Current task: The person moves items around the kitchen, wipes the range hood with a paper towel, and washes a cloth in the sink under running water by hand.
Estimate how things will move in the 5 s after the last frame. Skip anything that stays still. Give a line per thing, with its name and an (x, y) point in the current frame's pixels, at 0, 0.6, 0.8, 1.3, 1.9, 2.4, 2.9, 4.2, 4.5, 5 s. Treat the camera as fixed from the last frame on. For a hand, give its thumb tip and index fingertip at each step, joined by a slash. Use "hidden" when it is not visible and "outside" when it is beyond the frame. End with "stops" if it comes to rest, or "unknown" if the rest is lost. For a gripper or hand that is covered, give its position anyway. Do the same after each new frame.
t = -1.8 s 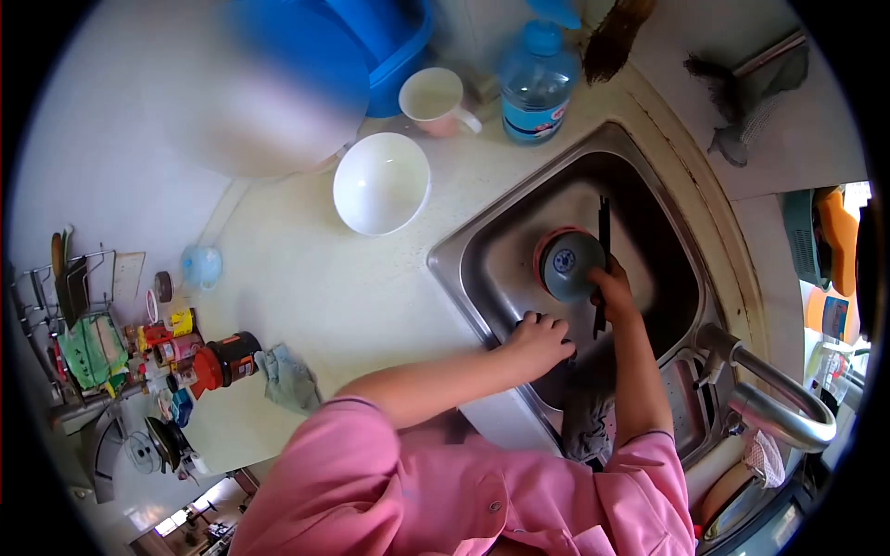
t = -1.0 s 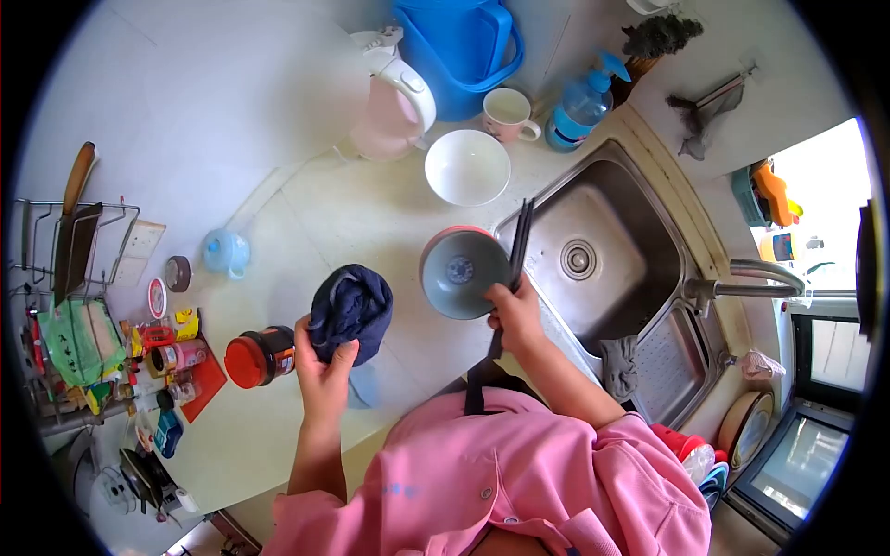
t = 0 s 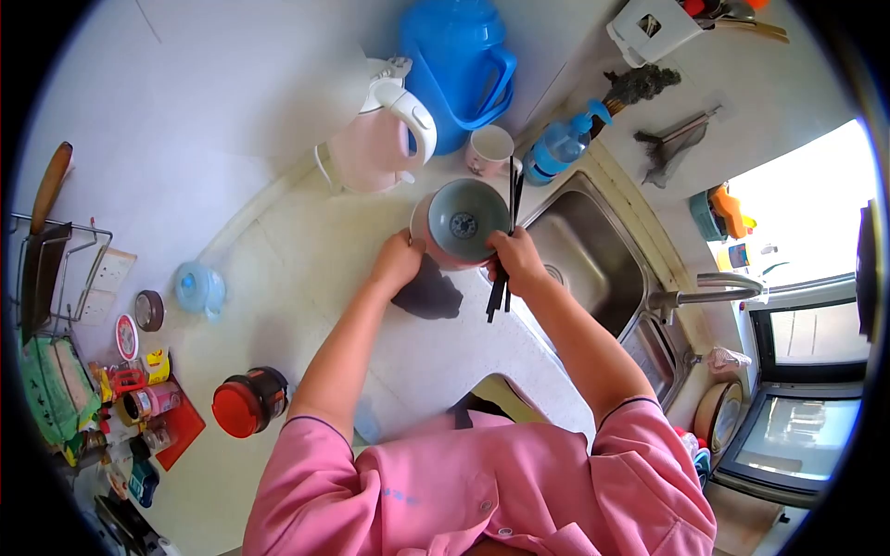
dark navy cloth: (430, 292) (430, 292) (430, 292) (390, 373) (582, 317) (625, 292) (629, 298) (604, 287) (602, 295) (607, 294)
stacked blue-grey and pink bowls: (464, 221) (406, 251) stops
white bowl: (430, 229) (393, 270) (391, 263) (401, 265) stops
bunch of black chopsticks: (506, 239) (457, 254) (448, 253) (446, 276) (438, 258) stops
metal faucet lever: (661, 318) (661, 318) (661, 318) (661, 318) (670, 311) (666, 317) (682, 313) (672, 324) stops
left hand: (420, 238)/(417, 240) (372, 278)/(370, 268) (360, 273)/(361, 267) (338, 343)/(377, 341) (585, 304)/(579, 292) (632, 290)/(631, 277) (635, 294)/(638, 285) (605, 269)/(608, 263) (594, 266)/(592, 264) (600, 278)/(599, 272)
right hand: (489, 237)/(494, 242) (436, 262)/(444, 257) (423, 254)/(440, 254) (458, 266)/(452, 273) (664, 311)/(668, 305) (667, 316)/(662, 323) (679, 314)/(688, 307) (629, 271)/(621, 271) (642, 278)/(635, 275) (642, 279)/(636, 274)

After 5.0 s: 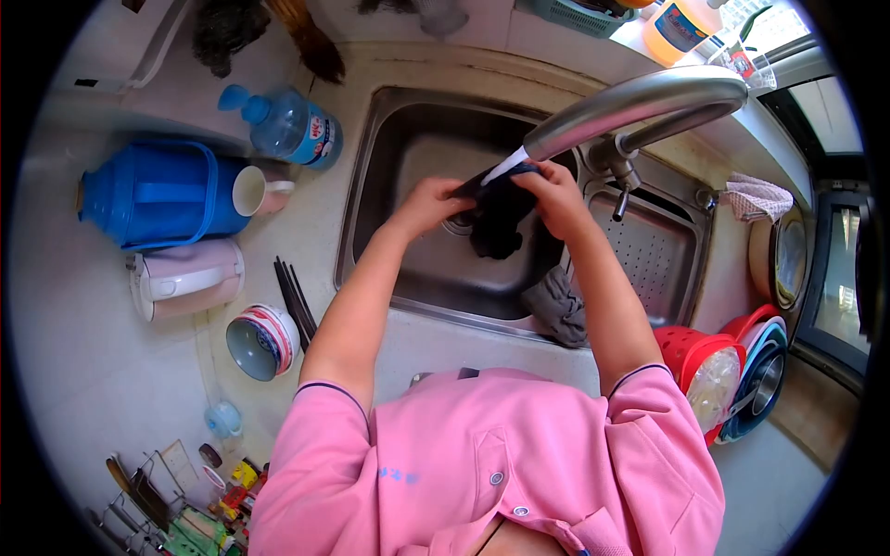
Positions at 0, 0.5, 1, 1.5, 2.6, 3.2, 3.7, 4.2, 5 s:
dark navy cloth: (498, 213) (499, 214) (491, 216) (481, 199) (475, 196) (461, 203) (462, 205) stops
left hand: (469, 204)/(469, 193) (490, 212)/(486, 196) (484, 173)/(478, 148) (482, 190)/(472, 183) (469, 205)/(466, 180) (442, 199)/(440, 196) (411, 180)/(420, 186) (406, 175)/(406, 176) (406, 207)/(406, 206)
right hand: (517, 177)/(508, 171) (503, 173)/(496, 172) (474, 197)/(476, 187) (485, 198)/(470, 213) (475, 190)/(464, 191) (451, 196)/(458, 193) (508, 194)/(509, 183) (513, 176)/(517, 160) (534, 205)/(526, 199)

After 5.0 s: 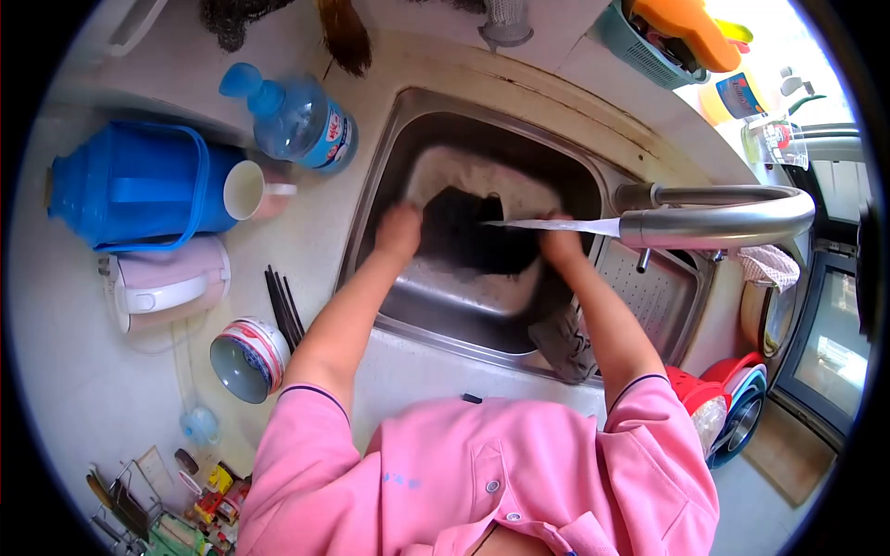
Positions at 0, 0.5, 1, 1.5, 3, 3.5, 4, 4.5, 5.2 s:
dark navy cloth: (477, 232) (482, 227) (478, 223) (477, 253) (479, 236) (496, 214) (489, 226) (514, 239) (493, 227)
left hand: (414, 222)/(413, 219) (419, 191)/(419, 185) (422, 237)/(423, 237) (426, 275)/(428, 272) (416, 216)/(421, 210) (458, 264)/(476, 246) (480, 227)/(465, 208) (524, 244)/(517, 250) (538, 246)/(531, 245)
right hand: (547, 234)/(539, 227) (538, 219)/(538, 218) (524, 258)/(525, 258) (520, 310)/(521, 308) (539, 233)/(542, 217) (669, 270)/(685, 252) (525, 235)/(527, 239) (514, 225)/(497, 224) (522, 216)/(501, 221)

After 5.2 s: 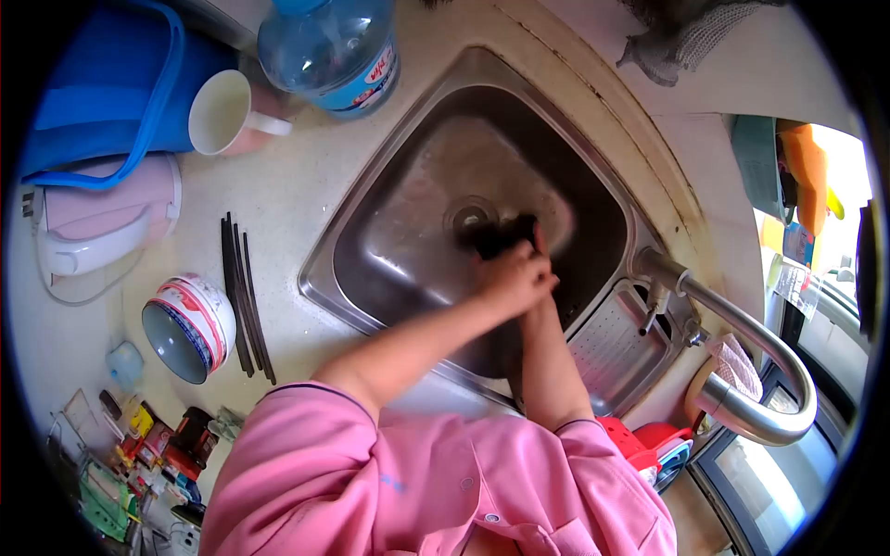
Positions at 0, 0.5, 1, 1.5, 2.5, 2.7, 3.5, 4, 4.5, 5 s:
dark navy cloth: (503, 236) (491, 260) (519, 258) (499, 223) (487, 221) (501, 202) (504, 214) (497, 211) (483, 226) (487, 233)
left hand: (549, 280)/(541, 275) (481, 193)/(474, 185) (548, 282)/(535, 278) (482, 209)/(474, 186) (462, 177)/(474, 162) (461, 152)/(473, 148) (455, 177)/(466, 165) (439, 188)/(445, 182) (426, 214)/(431, 211) (471, 230)/(482, 211)
right hand: (538, 235)/(510, 227) (528, 262)/(509, 252) (527, 250)/(510, 239) (540, 247)/(515, 249) (528, 227)/(532, 208) (555, 210)/(558, 198) (560, 234)/(562, 218) (561, 234)/(558, 219) (552, 261)/(548, 261) (541, 265)/(542, 253)

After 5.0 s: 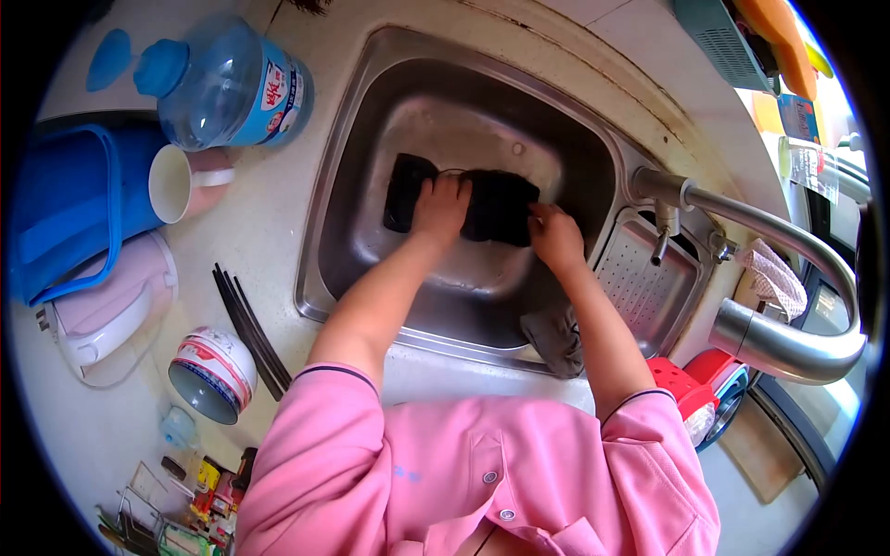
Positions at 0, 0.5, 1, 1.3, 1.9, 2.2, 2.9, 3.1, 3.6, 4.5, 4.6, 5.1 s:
dark navy cloth: (470, 203) (408, 241) (424, 235) (467, 263) (470, 237) (492, 247) (497, 250) (496, 241) (489, 265) (501, 293) (491, 302) (490, 273)
round metal drain strainer: (453, 178) (461, 195) (496, 238) (506, 232) stops
left hand: (455, 204)/(460, 182) (390, 271)/(409, 251) (397, 278)/(417, 255) (443, 304)/(470, 287) (432, 270)/(431, 224) (464, 272)/(511, 283) (517, 210)/(524, 222) (531, 226)/(526, 239) (505, 222)/(513, 231) (500, 244)/(516, 243) (510, 244)/(526, 249) (506, 263)/(507, 271)
right hand: (533, 218)/(532, 206) (462, 205)/(459, 196) (479, 222)/(483, 225) (485, 198)/(458, 213) (495, 200)/(493, 196) (493, 216)/(478, 219) (483, 270)/(477, 266) (471, 309)/(458, 292) (473, 255)/(471, 262) (489, 291)/(479, 293) (475, 315)/(470, 307) (450, 327)/(452, 317)

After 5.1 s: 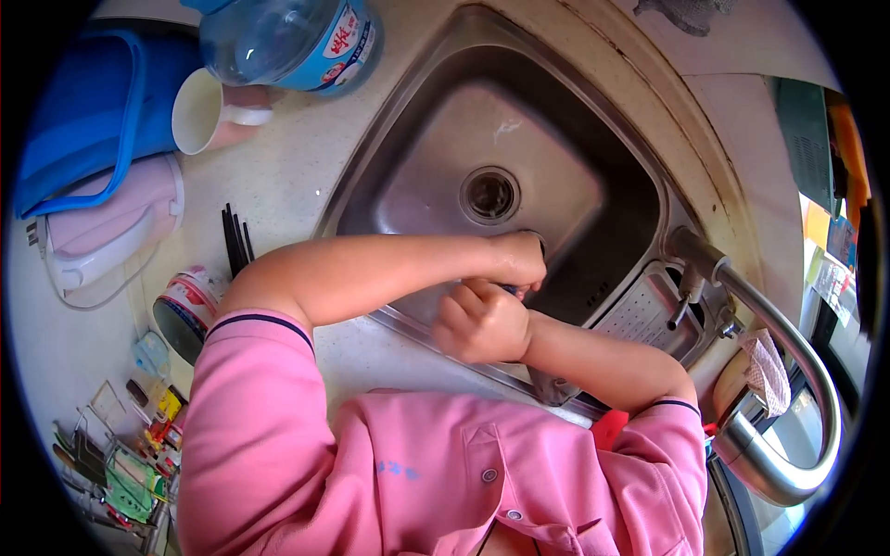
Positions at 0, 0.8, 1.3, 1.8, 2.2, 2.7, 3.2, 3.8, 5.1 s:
dark navy cloth: (512, 289) (497, 270) (418, 222) (424, 229) (503, 302) (601, 329) (595, 246) (530, 269) (545, 281)
round metal drain strainer: (535, 242) (526, 243) (521, 243) (492, 192) (492, 196) (492, 196) (492, 196) hidden hidden
left hand: (529, 282)/(527, 290) (493, 235)/(500, 249) (406, 243)/(396, 217) (409, 262)/(406, 208) (484, 294)/(476, 267) (605, 316)/(613, 286) (621, 209)/(622, 187) (514, 241)/(523, 235) (575, 238)/(569, 212)
right hand: (458, 334)/(465, 326) (511, 274)/(507, 270) (483, 273)/(514, 247) (463, 233)/(474, 203) (594, 259)/(598, 252) (660, 292)/(646, 306) (673, 319)/(660, 331) (574, 203)/(565, 180) (582, 240)/(579, 228)

